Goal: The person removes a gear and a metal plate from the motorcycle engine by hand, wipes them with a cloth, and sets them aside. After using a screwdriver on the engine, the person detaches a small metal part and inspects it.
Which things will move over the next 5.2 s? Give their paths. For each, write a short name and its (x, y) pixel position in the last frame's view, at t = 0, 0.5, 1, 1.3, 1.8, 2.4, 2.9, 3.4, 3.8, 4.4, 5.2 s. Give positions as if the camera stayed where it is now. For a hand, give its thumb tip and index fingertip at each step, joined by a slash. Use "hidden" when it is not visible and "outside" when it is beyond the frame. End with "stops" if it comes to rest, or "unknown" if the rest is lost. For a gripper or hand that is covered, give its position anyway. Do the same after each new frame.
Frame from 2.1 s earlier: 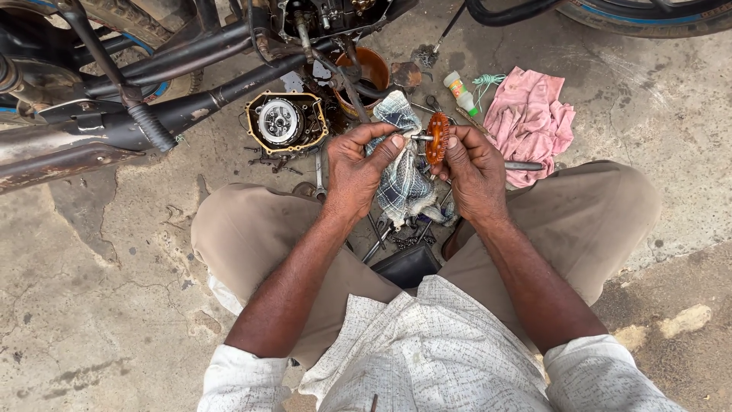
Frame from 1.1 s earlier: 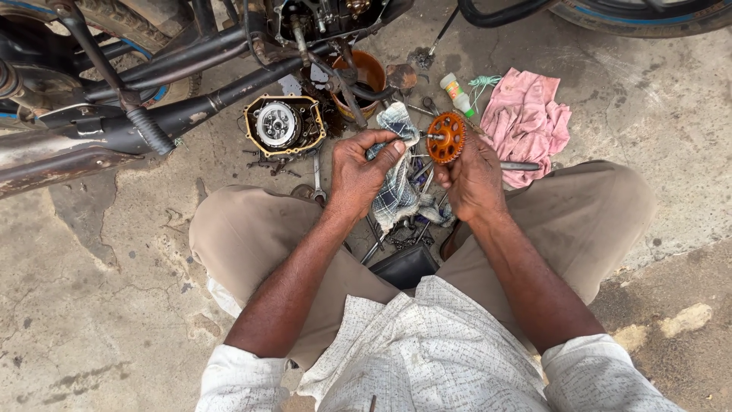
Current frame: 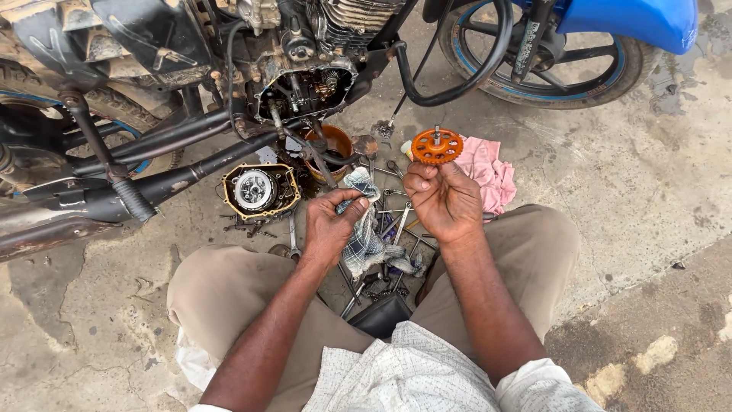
orange gear with metal shaft: (437, 145) (440, 142) (446, 142) (444, 150) (431, 161) (377, 143) (338, 126) (344, 113) (345, 110) (344, 107) (340, 106)
blue and white checked cloth: (364, 229) (363, 230) (365, 232) (369, 231) (366, 229) (283, 175) (263, 140) (253, 129) (254, 128) (261, 129) (263, 130)
left hand: (367, 205)/(364, 196) (365, 206)/(364, 198) (367, 206)/(366, 199) (365, 204)/(365, 197) (358, 196)/(359, 190) (254, 145)/(248, 142) (241, 112)/(236, 105) (234, 104)/(231, 98) (238, 103)/(235, 97) (249, 106)/(246, 100) (250, 107)/(247, 100)
right hand: (450, 159)/(437, 146) (450, 157)/(447, 142) (449, 160)/(458, 133) (447, 165)/(463, 150) (429, 173)/(444, 172) (381, 155)/(387, 143) (341, 127)/(344, 124) (346, 117)/(351, 113) (348, 113)/(352, 111) (347, 108)/(347, 112) (344, 108)/(341, 115)

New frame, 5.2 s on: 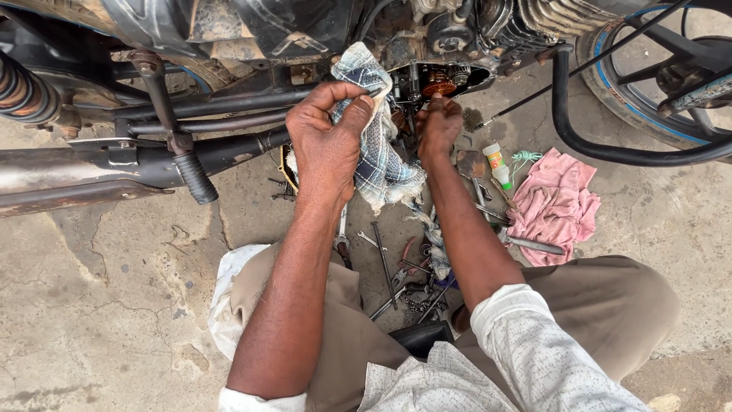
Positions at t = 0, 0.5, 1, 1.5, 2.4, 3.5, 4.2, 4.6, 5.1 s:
left hand: (371, 104)/(370, 93) (376, 105)/(375, 96) (374, 106)/(375, 97) (373, 107)/(373, 98) (376, 107)/(377, 96) (381, 108)/(381, 99) (380, 102)/(382, 95) stops
right hand: (442, 93)/(434, 99) (446, 95)/(435, 97) (437, 91)/(437, 94) (438, 93)/(434, 100) (441, 94)/(430, 98) (415, 126)/(425, 101) stops

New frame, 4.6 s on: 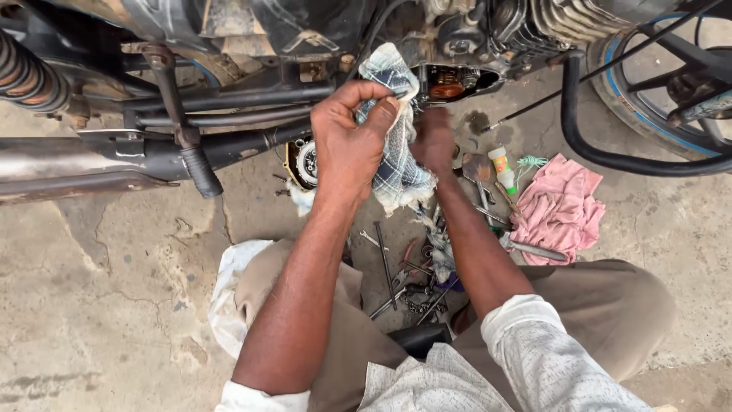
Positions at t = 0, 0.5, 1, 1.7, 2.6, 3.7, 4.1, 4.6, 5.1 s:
right hand: (419, 126)/(433, 97) (421, 124)/(427, 99) (428, 122)/(453, 88) (432, 122)/(466, 89) (449, 94)/(435, 104) (448, 98)/(437, 103) (448, 97)/(438, 104) (448, 96)/(438, 102) (436, 110)/(438, 105)

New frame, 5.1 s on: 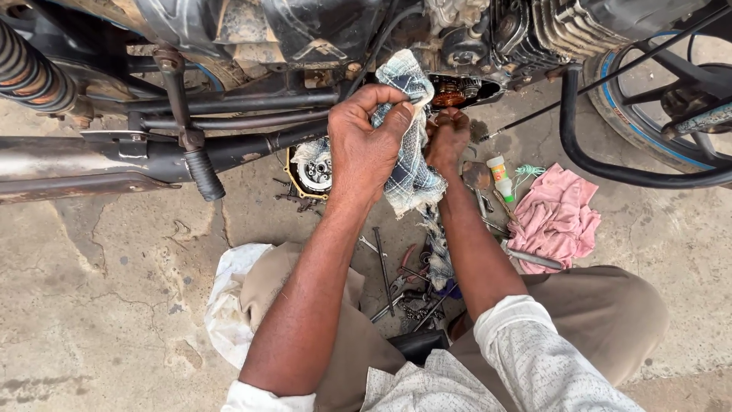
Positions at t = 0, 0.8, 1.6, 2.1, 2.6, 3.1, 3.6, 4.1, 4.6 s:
right hand: (443, 115)/(445, 109) (444, 103)/(444, 106) (450, 113)/(439, 115) (450, 111)/(442, 111) (446, 106)/(438, 105) (454, 120)/(441, 126) (444, 118)/(456, 103) (434, 126)/(444, 107) (430, 118)/(436, 94)

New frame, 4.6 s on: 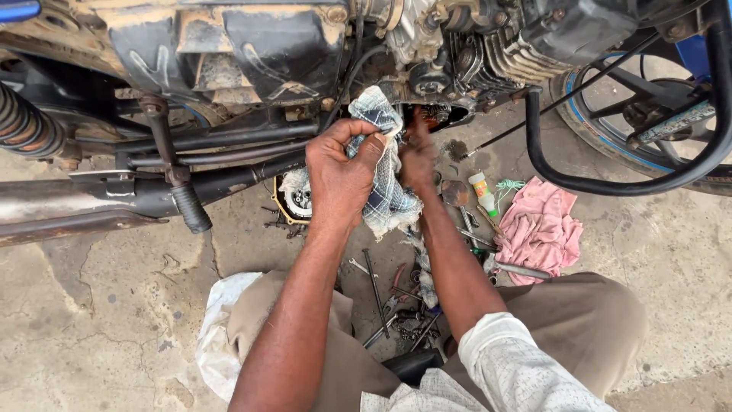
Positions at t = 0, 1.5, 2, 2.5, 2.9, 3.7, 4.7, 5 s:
orange gear with metal shaft: (423, 121) (403, 122) (398, 119) (381, 113) (395, 119) (407, 121) (410, 110) (410, 110)
blue and white checked cloth: (385, 172) (398, 207) (402, 208) (404, 201) (406, 203) (407, 201) (397, 190) (394, 218)
left hand: (381, 140)/(383, 132) (388, 168)/(386, 158) (394, 172)/(391, 161) (395, 170)/(392, 160) (400, 170)/(394, 157) (396, 164)/(388, 153) (392, 150)/(387, 136) (392, 186)/(393, 176)
right hand: (407, 142)/(411, 119) (397, 141)/(407, 129) (374, 145)/(386, 121) (360, 144)/(374, 120) (372, 146)/(390, 117) (389, 145)/(403, 120) (412, 149)/(419, 127) (418, 207)/(404, 184)

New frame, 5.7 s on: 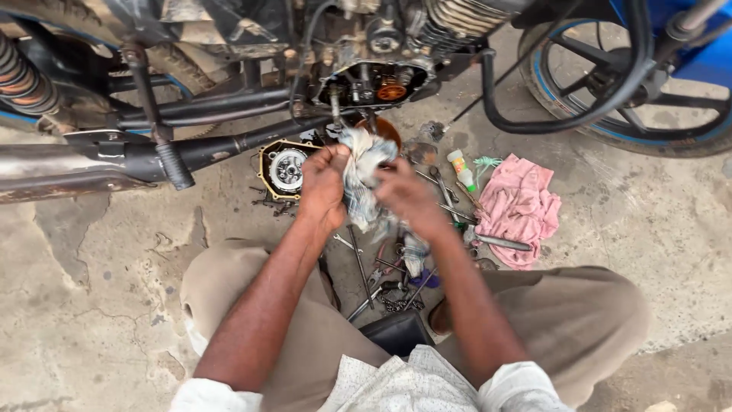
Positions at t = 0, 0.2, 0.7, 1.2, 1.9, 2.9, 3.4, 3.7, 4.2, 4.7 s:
orange gear with metal shaft: (391, 92) (391, 92) (404, 97) (405, 99) (411, 94) stops
blue and white checked cloth: (364, 174) (332, 148) (316, 129) (306, 127) (299, 122) (302, 122) (303, 120) (298, 117) (303, 116) (304, 118)
left hand: (346, 147)/(354, 150) (299, 114)/(307, 114) (273, 94)/(286, 97) (266, 94)/(278, 96) (261, 96)/(272, 95) (265, 93)/(273, 91) stops
right hand: (380, 175)/(383, 160) (393, 141)/(395, 128) (377, 129)/(382, 117) (395, 127)/(398, 116) (402, 129)/(402, 117) (402, 129)/(422, 97) (400, 131)/(416, 95) (402, 125)/(411, 107) (414, 104)/(412, 106) (410, 99)/(408, 103)

